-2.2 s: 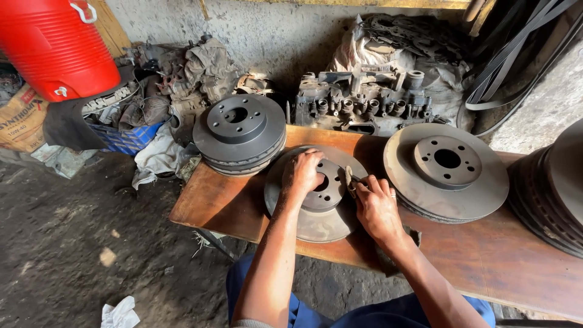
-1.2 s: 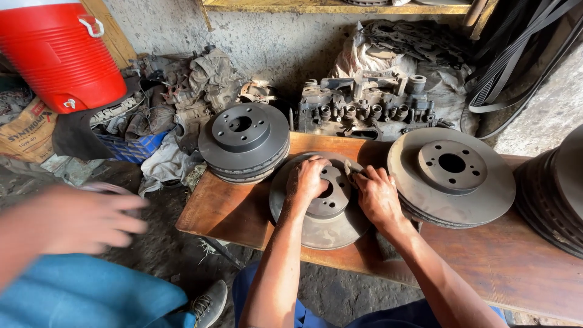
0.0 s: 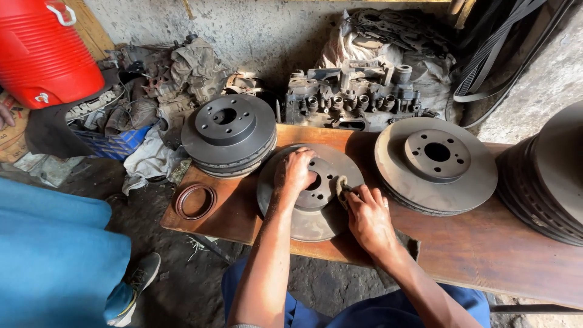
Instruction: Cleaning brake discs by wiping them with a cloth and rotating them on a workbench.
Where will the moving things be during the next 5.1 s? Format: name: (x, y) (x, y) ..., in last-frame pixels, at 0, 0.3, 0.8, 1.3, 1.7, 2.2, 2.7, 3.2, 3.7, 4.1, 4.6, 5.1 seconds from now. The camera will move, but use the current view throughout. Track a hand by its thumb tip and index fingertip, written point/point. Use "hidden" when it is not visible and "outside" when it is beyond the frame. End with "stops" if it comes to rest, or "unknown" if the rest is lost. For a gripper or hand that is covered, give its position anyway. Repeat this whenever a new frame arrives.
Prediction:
dirty olive-brown cloth: (373, 223) (365, 200) (365, 205) (376, 230) (368, 205) (373, 225) (365, 254) (371, 240) (371, 228) (368, 199) (375, 214) (378, 234)
left hand: (310, 170)/(317, 158) (310, 169)/(316, 156) (310, 170)/(317, 157) (307, 169)/(316, 159) (308, 171)/(317, 158) (308, 173)/(316, 160) (303, 171)/(317, 156) (303, 168)/(309, 150) (304, 164)/(304, 159) (310, 166)/(305, 153) stops
right hand: (349, 211)/(347, 197) (343, 174)/(339, 167) (345, 186)/(343, 176) (347, 217)/(344, 203) (348, 182)/(343, 173) (345, 203)/(346, 191) (332, 237)/(332, 220) (350, 224)/(350, 208) (354, 204)/(350, 186) (350, 173)/(343, 165) (354, 195)/(346, 185) (348, 219)/(339, 207)

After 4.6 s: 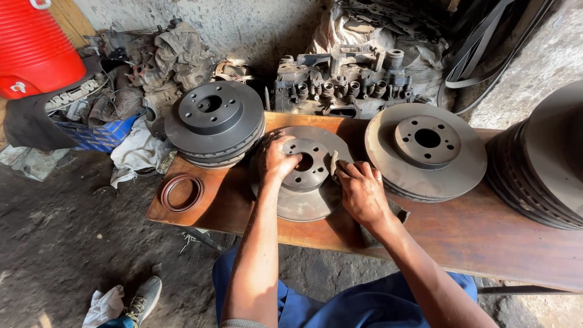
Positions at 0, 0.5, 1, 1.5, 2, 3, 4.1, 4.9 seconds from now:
dirty olive-brown cloth: (364, 202) (367, 222) (356, 233) (359, 201) (363, 213) (348, 230) (348, 218) (350, 201)
left hand: (299, 154)/(296, 139) (299, 155)/(296, 139) (299, 154)/(296, 138) (300, 153)/(296, 138) (299, 154)/(296, 138) (298, 154)/(294, 138) (300, 154)/(291, 138) (293, 158)/(278, 150)
right hand: (344, 183)/(336, 173) (337, 208)/(328, 196) (316, 223)/(302, 208) (337, 169)/(334, 157) (338, 192)/(336, 181) (306, 218)/(302, 201) (343, 215)/(340, 196) (335, 175)/(334, 159)

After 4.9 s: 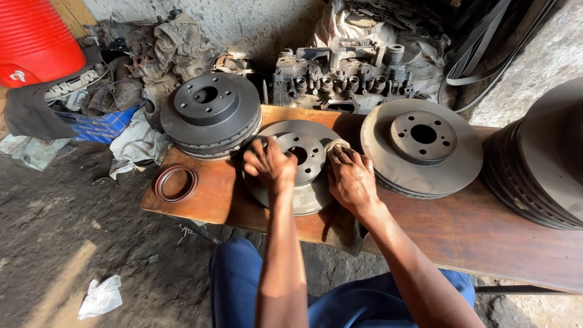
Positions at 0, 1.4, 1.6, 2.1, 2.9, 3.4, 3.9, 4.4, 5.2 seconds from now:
dirty olive-brown cloth: (344, 198) (344, 201) (340, 206) (316, 205) (290, 206) (328, 229) (343, 229) (346, 230) (348, 211)
left hand: (288, 153)/(274, 145) (300, 153)/(305, 136) (300, 153)/(305, 136) (299, 152)/(304, 134) (298, 151)/(303, 133) (295, 150)/(302, 130) (288, 152)/(287, 134) (288, 155)/(274, 142) (291, 157)/(304, 135)
right hand: (329, 171)/(329, 155) (325, 201)/(323, 176) (316, 208)/(315, 184) (291, 217)/(291, 196) (265, 221)/(262, 199) (317, 224)/(315, 206) (324, 204)/(342, 187) (339, 189)/(348, 165) (332, 171)/(324, 139)

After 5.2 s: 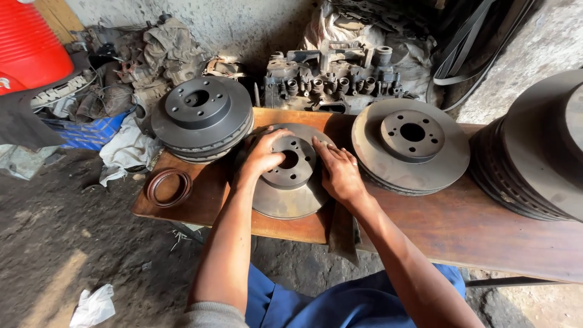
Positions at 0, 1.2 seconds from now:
dirty olive-brown cloth: (341, 210) (318, 212)
right hand: (324, 170)/(316, 139) (307, 214)/(303, 191)

